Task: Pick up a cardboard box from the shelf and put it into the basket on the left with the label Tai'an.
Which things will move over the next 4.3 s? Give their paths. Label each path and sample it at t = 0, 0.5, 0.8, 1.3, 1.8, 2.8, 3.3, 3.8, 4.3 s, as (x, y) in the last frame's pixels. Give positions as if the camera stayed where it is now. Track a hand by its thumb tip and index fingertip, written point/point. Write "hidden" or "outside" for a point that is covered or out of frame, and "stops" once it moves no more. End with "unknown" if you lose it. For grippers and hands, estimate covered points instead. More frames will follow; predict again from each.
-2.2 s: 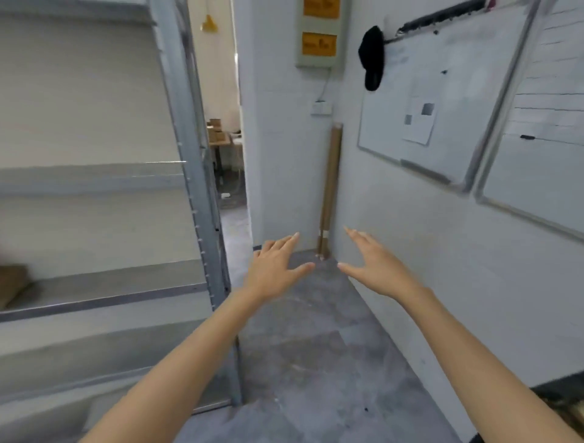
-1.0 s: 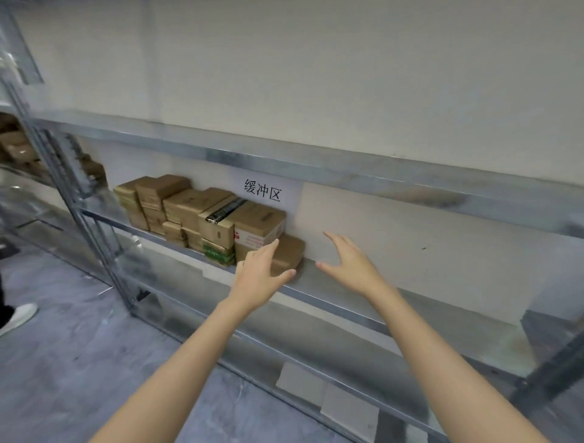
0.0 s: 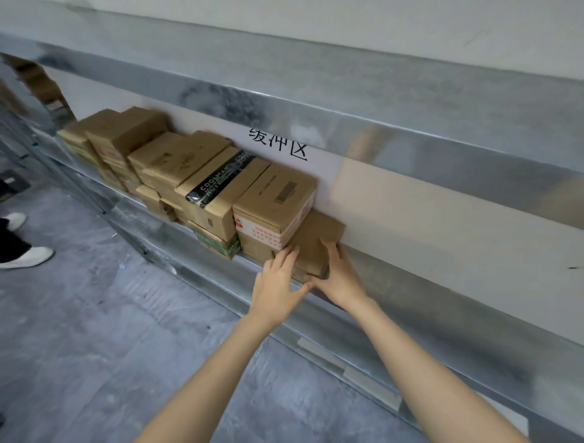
flat cardboard box with green note: (315, 245) (321, 258) (331, 259) (434, 312) hidden hidden hidden hidden hidden
left hand: (313, 278)/(296, 242) (315, 281)/(297, 243) (326, 288)/(305, 245) (420, 333)/(399, 280) unknown
right hand: (302, 275)/(322, 236) (325, 293)/(334, 252) (332, 299)/(350, 249) (404, 377)/(538, 321) unknown

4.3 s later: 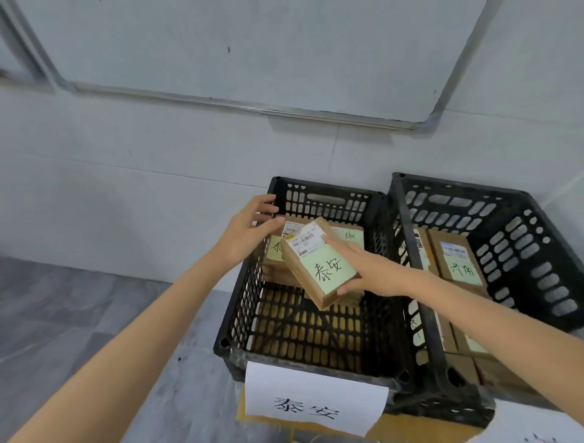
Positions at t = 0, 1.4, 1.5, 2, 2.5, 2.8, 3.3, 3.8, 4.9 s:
flat cardboard box with green note: (321, 262) (322, 314) (322, 313) (327, 315) (327, 316) (330, 320) (330, 320) hidden hidden
left hand: (282, 217)/(277, 196) (292, 241)/(292, 221) (291, 241)/(292, 222) (289, 245)/(291, 226) (293, 250)/(297, 231) (294, 234)/(294, 209) (213, 227)/(183, 169) unknown
right hand: (334, 291)/(326, 231) (334, 341)/(312, 294) (326, 340)/(310, 297) (349, 336)/(325, 303) (331, 327)/(325, 296) (333, 274)/(342, 241) (238, 251)/(269, 166) unknown

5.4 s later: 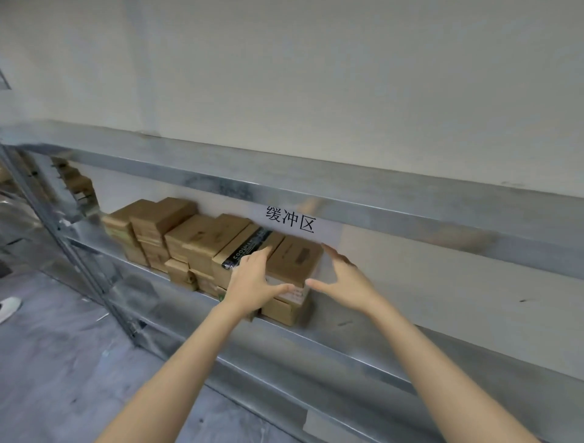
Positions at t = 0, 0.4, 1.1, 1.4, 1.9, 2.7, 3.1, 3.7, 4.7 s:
cardboard box with red-and-white tape and green note: (294, 266) (292, 260) (294, 260) (311, 265) (506, 406) hidden hidden hidden hidden
left hand: (295, 283)/(269, 243) (282, 284)/(271, 244) (287, 283)/(280, 244) (302, 293)/(299, 248) (500, 354)/(500, 353) unknown
right hand: (304, 280)/(323, 240) (286, 289)/(309, 248) (295, 291)/(315, 249) (310, 303)/(346, 250) (530, 403)/outside unknown

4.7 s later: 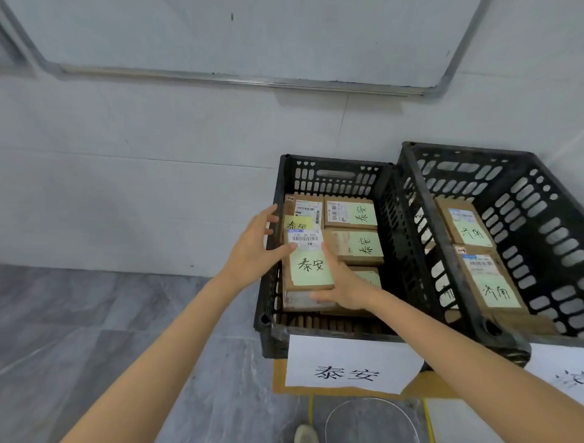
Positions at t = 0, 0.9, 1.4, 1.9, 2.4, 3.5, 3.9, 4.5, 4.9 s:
cardboard box with red-and-white tape and green note: (308, 266) (295, 276) (298, 278) (307, 289) stops
left hand: (294, 243)/(276, 204) (277, 241)/(265, 215) (270, 249)/(261, 223) (196, 247)/(181, 220) unknown
right hand: (308, 297)/(326, 240) (290, 309)/(305, 253) (294, 305)/(309, 254) (270, 266)/(275, 210) unknown

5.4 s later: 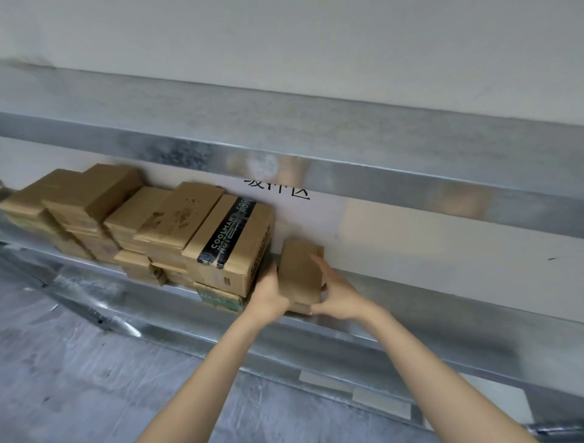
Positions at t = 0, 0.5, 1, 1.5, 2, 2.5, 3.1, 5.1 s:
small cardboard box with yellow note and 0836 label: (300, 274) (399, 315) hidden hidden hidden hidden hidden hidden
left hand: (299, 297)/(293, 266) (379, 286)/(363, 264) unknown
right hand: (309, 311)/(312, 254) (405, 312)/(469, 283) unknown

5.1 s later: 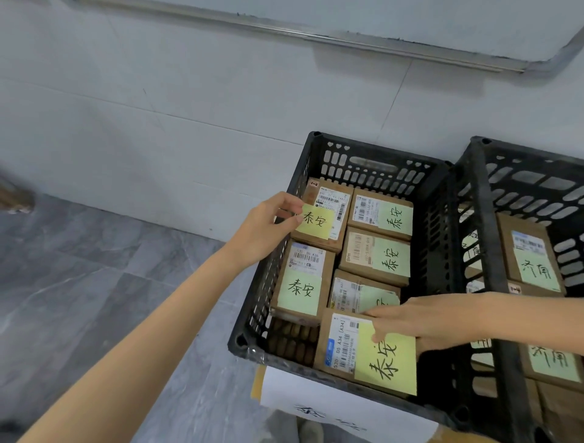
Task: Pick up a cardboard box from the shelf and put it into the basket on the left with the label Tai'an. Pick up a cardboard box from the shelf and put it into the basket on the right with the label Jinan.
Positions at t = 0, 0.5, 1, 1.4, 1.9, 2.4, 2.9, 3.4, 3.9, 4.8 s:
left hand: (300, 215)/(305, 205) (305, 210)/(309, 200) (301, 216)/(306, 207) (310, 218)/(314, 210) (319, 210)/(322, 200) (289, 213)/(272, 173) unknown

